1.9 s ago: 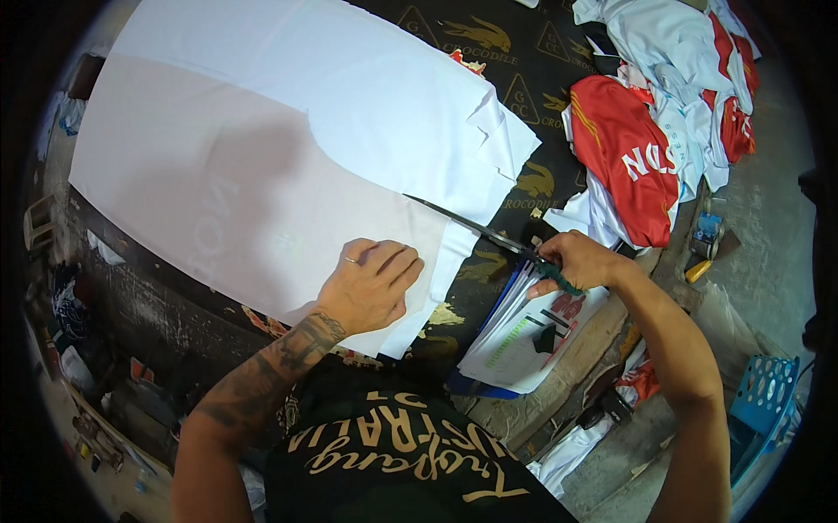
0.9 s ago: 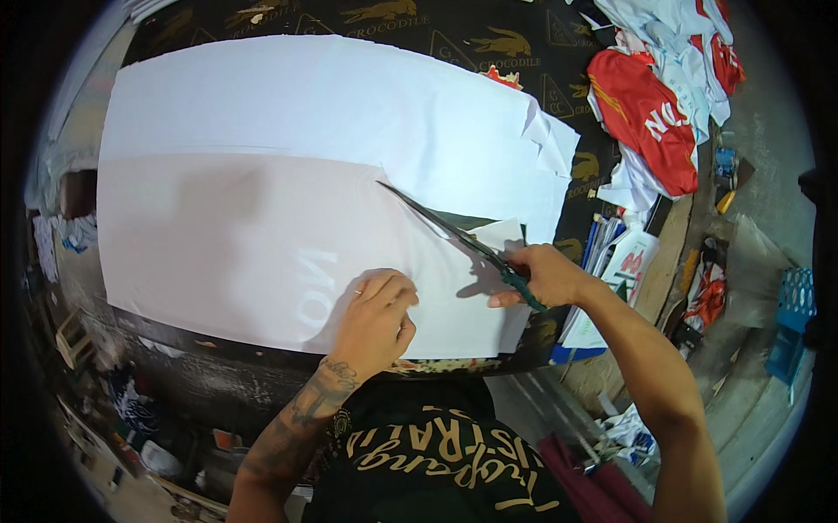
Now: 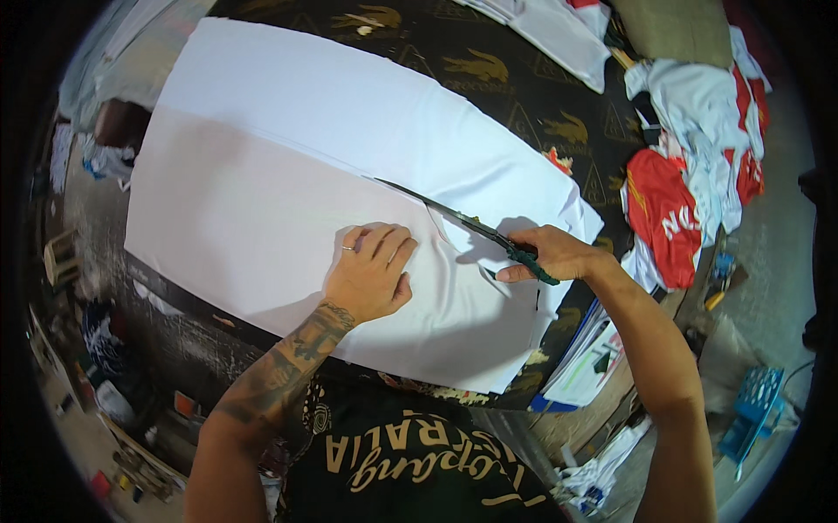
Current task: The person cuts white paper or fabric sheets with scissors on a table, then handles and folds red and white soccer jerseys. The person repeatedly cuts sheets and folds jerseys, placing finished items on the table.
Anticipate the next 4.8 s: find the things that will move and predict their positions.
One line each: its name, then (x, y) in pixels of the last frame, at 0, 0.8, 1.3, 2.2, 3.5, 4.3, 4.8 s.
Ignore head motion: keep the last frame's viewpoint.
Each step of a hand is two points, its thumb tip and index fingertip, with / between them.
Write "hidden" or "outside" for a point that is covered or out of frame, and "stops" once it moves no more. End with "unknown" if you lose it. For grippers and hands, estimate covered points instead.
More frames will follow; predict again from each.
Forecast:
green-handled tailor's scissors: (482, 230) (380, 185) (307, 152) (194, 109) (441, 441) (545, 392) (545, 392)
pale jersey panel with faint lettering: (301, 248) (301, 248) (301, 248) (301, 248) (301, 248) (371, 246) (417, 323)
white fabric sheet: (386, 124) (386, 124) (386, 124) (386, 124) (490, 491) hidden hidden
green curved neckline template: (602, 363) (602, 363) (602, 363) (602, 363) (602, 363) (602, 363) (574, 376)
left hand: (403, 276)/(411, 242) (416, 285)/(422, 249) (424, 286)/(429, 252) (433, 283)/(440, 257) (471, 428)/(506, 424) (495, 294)/(518, 276) (516, 385)/(544, 361)
right hand: (501, 283)/(521, 263) (428, 248)/(476, 231) (366, 216)/(420, 196) (250, 160)/(304, 131) (412, 421)/(414, 434) (530, 382)/(537, 382) (587, 374)/(578, 371)

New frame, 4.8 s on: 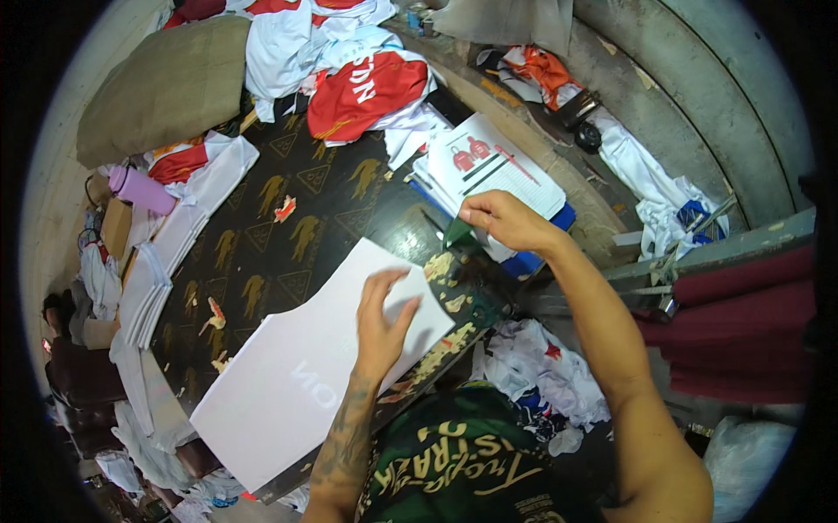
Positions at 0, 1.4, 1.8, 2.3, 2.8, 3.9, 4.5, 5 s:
green-handled tailor's scissors: (461, 265) (461, 265) (468, 271) (492, 373) (457, 418) (412, 385) (402, 349) (454, 282)
green curved neckline template: (456, 233) (429, 318) stops
left hand: (419, 305)/(403, 271) (420, 303)/(426, 279) (424, 333)/(430, 302) (408, 369)/(400, 357) (400, 364)/(395, 361) (373, 370)/(376, 358) (371, 376)/(376, 361) (393, 379)/(401, 364)
right hand: (462, 216)/(468, 222) (440, 322)/(452, 337) (486, 312)/(495, 300) (480, 423)/(501, 417) (464, 463)/(471, 449) (381, 425)/(402, 438) (369, 381)/(389, 406) (447, 326)/(476, 330)

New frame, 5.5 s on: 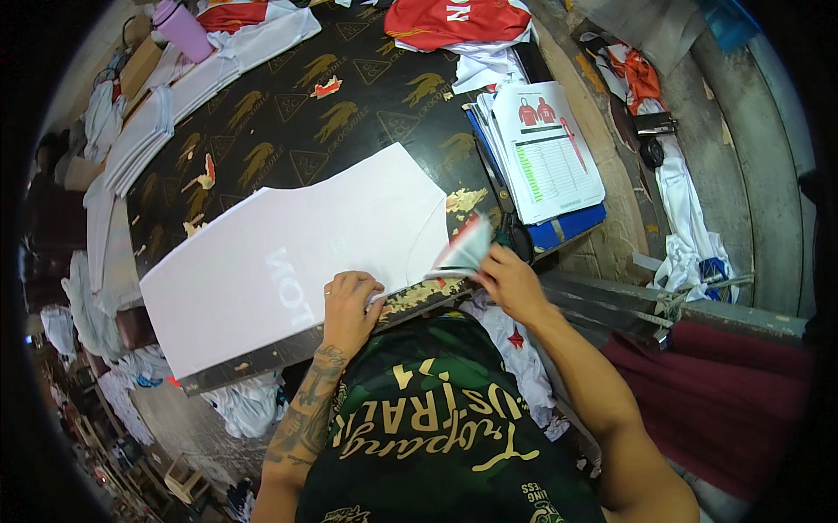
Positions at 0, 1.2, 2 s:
pale jersey panel with faint lettering: (299, 261) (219, 323) (210, 282)
left hand: (382, 302)/(378, 288) (204, 367)/(201, 370) (203, 148)/(194, 138)
right hand: (481, 286)/(483, 274) (164, 254)/(180, 235) (332, 176)/(346, 139)

